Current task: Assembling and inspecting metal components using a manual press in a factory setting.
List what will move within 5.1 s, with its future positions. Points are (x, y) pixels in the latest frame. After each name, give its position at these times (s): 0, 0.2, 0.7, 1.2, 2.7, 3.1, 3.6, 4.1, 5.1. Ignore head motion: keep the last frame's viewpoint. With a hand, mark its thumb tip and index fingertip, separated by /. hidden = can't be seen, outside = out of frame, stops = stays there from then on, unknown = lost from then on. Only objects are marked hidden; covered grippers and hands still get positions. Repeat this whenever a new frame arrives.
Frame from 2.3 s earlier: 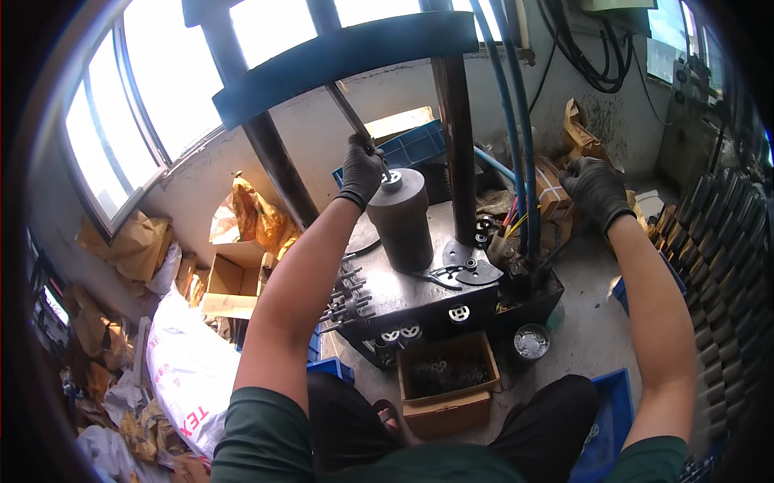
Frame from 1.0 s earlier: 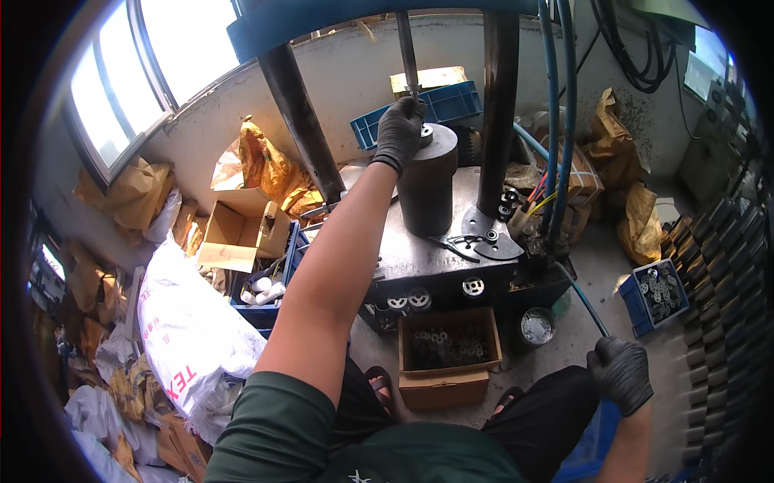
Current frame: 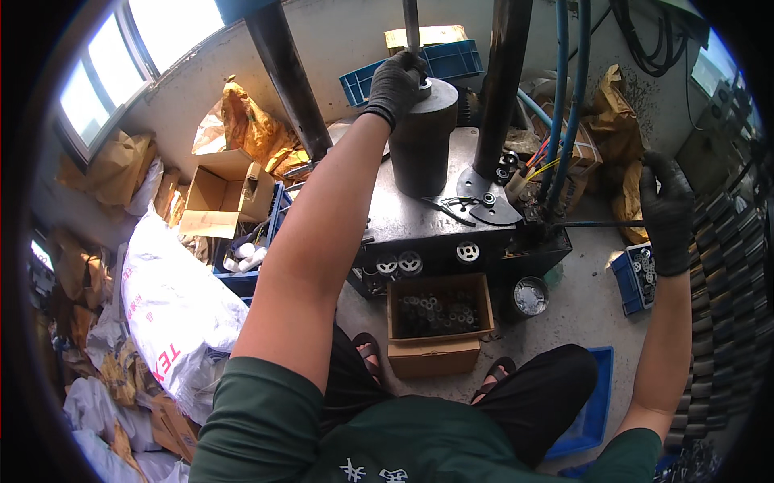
press lever with ball knob: (602, 223) (601, 214) (584, 280) (587, 273) (591, 272) (601, 237) (596, 198) (607, 224) (607, 257)
dark steel sleeve tube: (411, 21) (410, 25) (416, 28) (412, 27) (416, 31) (416, 31) (409, 18) (448, 162) (419, 221)
steel shaft with collar: (415, 53) (414, 56) hidden hidden hidden hidden hidden hidden (434, 265)
round slotted metal wheel: (423, 88) (423, 88) (423, 88) (423, 88) (423, 88) (423, 88) (418, 88) (431, 170) (447, 306)
left hand: (424, 62)/(422, 65) (423, 64)/(421, 67) (431, 68)/(421, 65) (425, 57)/(415, 58) (422, 59)/(421, 64) (422, 57)/(421, 58) (423, 59)/(424, 58) (442, 219)/(447, 212) (448, 272)/(451, 282)
right hand: (649, 168)/(650, 154) (641, 144)/(641, 125) (594, 347)/(594, 344) (606, 330)/(602, 317) (607, 327)/(603, 318) (648, 202)/(647, 191) (631, 128)/(631, 125) (639, 176)/(640, 170) (470, 298)/(459, 297)

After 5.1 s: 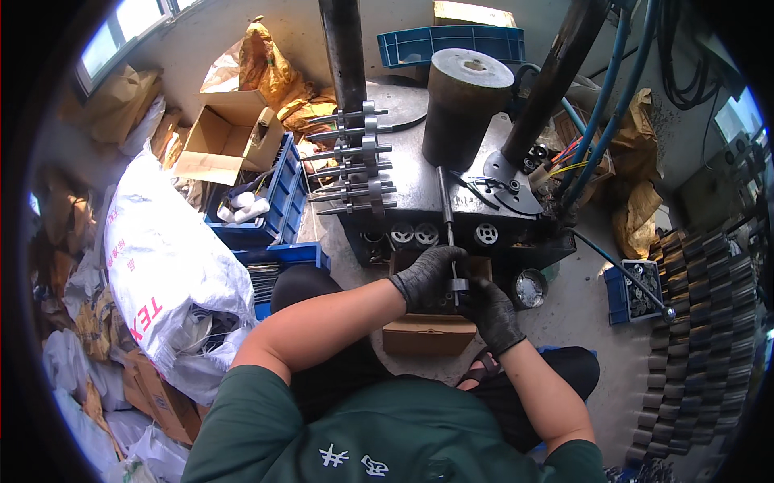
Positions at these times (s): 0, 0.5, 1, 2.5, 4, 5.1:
steel shaft with collar: (451, 242) (455, 247) (431, 250) hidden hidden hidden
round slotted metal wheel: (458, 285) (471, 275) (433, 277) hidden hidden hidden
left hand: (466, 251)/(467, 261) (476, 273)/(477, 250) (437, 266)/(442, 248) (262, 266)/(265, 263) (321, 285)/(318, 283) (422, 148)/(438, 132)
right hand: (482, 280)/(470, 278) (495, 278)/(469, 261) (463, 277)/(446, 286) (545, 285)/(541, 284) (561, 300)/(560, 300) (511, 311)/(512, 304)

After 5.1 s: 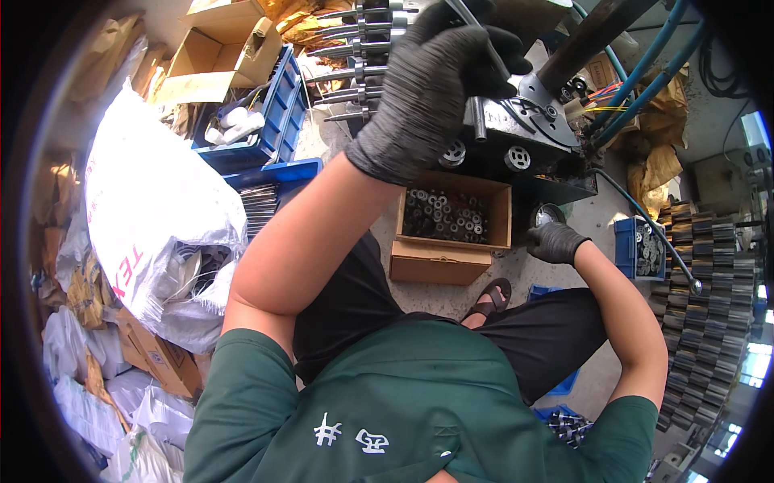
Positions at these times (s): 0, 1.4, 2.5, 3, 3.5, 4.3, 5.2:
steel shaft with collar: (481, 36) (506, 99) (528, 205) (524, 198) (520, 200) (527, 179) (559, 180)
left hand: (492, 38)/(507, 29) (513, 140)/(512, 131) (516, 235)/(516, 218) (512, 229)/(512, 213) (513, 224)/(514, 209) (510, 205)/(498, 187) (525, 193)/(526, 185)
right hand: (532, 247)/(531, 240) (430, 209)/(426, 195) (558, 175)/(551, 158) (557, 167)/(544, 159) (549, 167)/(532, 161) (527, 171)/(518, 169) (562, 173)/(554, 169)

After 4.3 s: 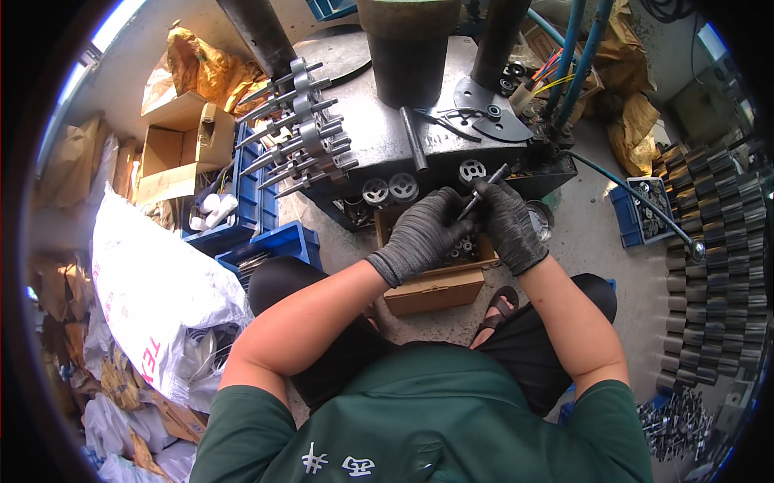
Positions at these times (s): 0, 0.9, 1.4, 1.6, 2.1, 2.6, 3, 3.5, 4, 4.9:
steel shaft with collar: (483, 192) (513, 183) (510, 176) (531, 180) (598, 164) (578, 179) (573, 186) (564, 186) (546, 192) (461, 213)
round slotted metal wheel: (472, 171) (472, 171) (472, 171) (472, 171) (472, 171) (478, 171) (486, 220) outside outside outside
left hand: (471, 224)/(456, 209) (483, 207)/(482, 199) (490, 207)/(487, 198) (471, 191)/(468, 197) (500, 258)/(495, 244) (455, 178)/(458, 173) (476, 223)/(471, 208) outside (434, 13)/outside (477, 229)/(472, 213)
right hand: (480, 183)/(471, 184) (512, 176)/(504, 174) (501, 181)/(494, 178) (533, 163)/(524, 160) (612, 149)/(597, 138) (599, 150)/(582, 146) (593, 154)/(574, 151) (578, 156)/(565, 154) (561, 157)/(550, 156) (484, 205)/(487, 196)

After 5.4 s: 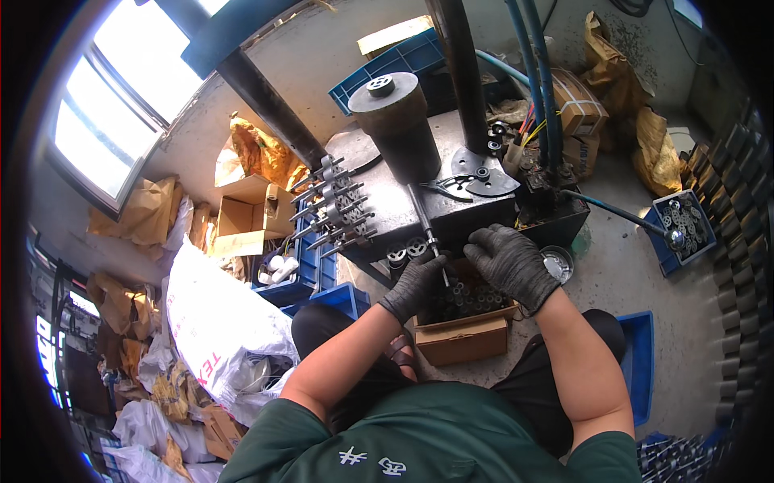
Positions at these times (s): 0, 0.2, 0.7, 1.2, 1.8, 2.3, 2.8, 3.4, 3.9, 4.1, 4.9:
press lever with ball knob: (617, 211) (617, 211) (615, 210) (591, 167) (593, 160) (598, 200) (599, 219) (598, 236) (593, 224) (594, 185) (600, 237)
dark steel sleeve tube: (418, 208) (420, 206) (357, 143) (288, 58) (335, 16) (353, 8) (362, 8) (362, 21) (367, 33) stops
steel shaft with collar: (437, 254) (440, 247) (396, 196) (354, 75) (370, 61) (376, 55) (381, 52) (376, 53) (380, 58) (378, 58) hidden
left hand: (445, 259)/(449, 255) (443, 246)/(448, 245) (403, 197)/(399, 178) (348, 68)/(336, 61) (369, 52)/(361, 47) (379, 51)/(368, 44) (389, 57)/(386, 58) stops
right hand: (471, 250)/(477, 240) (473, 247)/(478, 237) (663, 222)/(659, 208) (613, 100)/(615, 82) (598, 93)/(610, 82) (633, 216)/(635, 185) (624, 274)/(619, 259) (605, 301)/(620, 304) (612, 281)/(618, 274) (621, 130)/(616, 116) (612, 303)/(614, 299)

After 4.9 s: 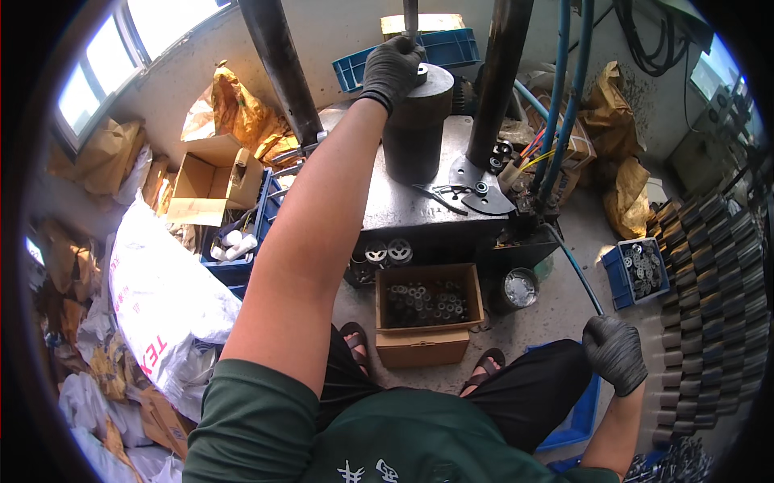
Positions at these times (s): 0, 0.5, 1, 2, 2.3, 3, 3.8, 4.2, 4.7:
press lever with ball knob: (579, 273) (580, 269) (580, 258) (581, 260) (591, 244) (590, 195) (577, 250) (592, 255) (592, 255)
dark steel sleeve tube: (411, 16) (407, 16) (408, 17) (408, 18) (408, 17) (429, 23) (411, 205) (411, 207) (402, 210)
round slotted metal wheel: (420, 74) (420, 74) (420, 74) (420, 74) (420, 74) (430, 178) (435, 261) (439, 289) (438, 284)
left hand: (421, 47)/(415, 45) (418, 37)/(409, 43) (416, 39)/(413, 45) (417, 44)/(413, 47) (416, 42)/(416, 42) (431, 65)/(426, 56) (425, 229)/(430, 232) (431, 248)/(435, 252) (435, 286)/(436, 265)
right hand: (589, 336)/(590, 333) (596, 329)/(594, 322) (602, 317)/(599, 301) (604, 315)/(600, 301) (633, 246)/(633, 231) (622, 117)/(627, 118) (611, 270)/(613, 260) (484, 274)/(486, 258) (457, 277)/(435, 271)

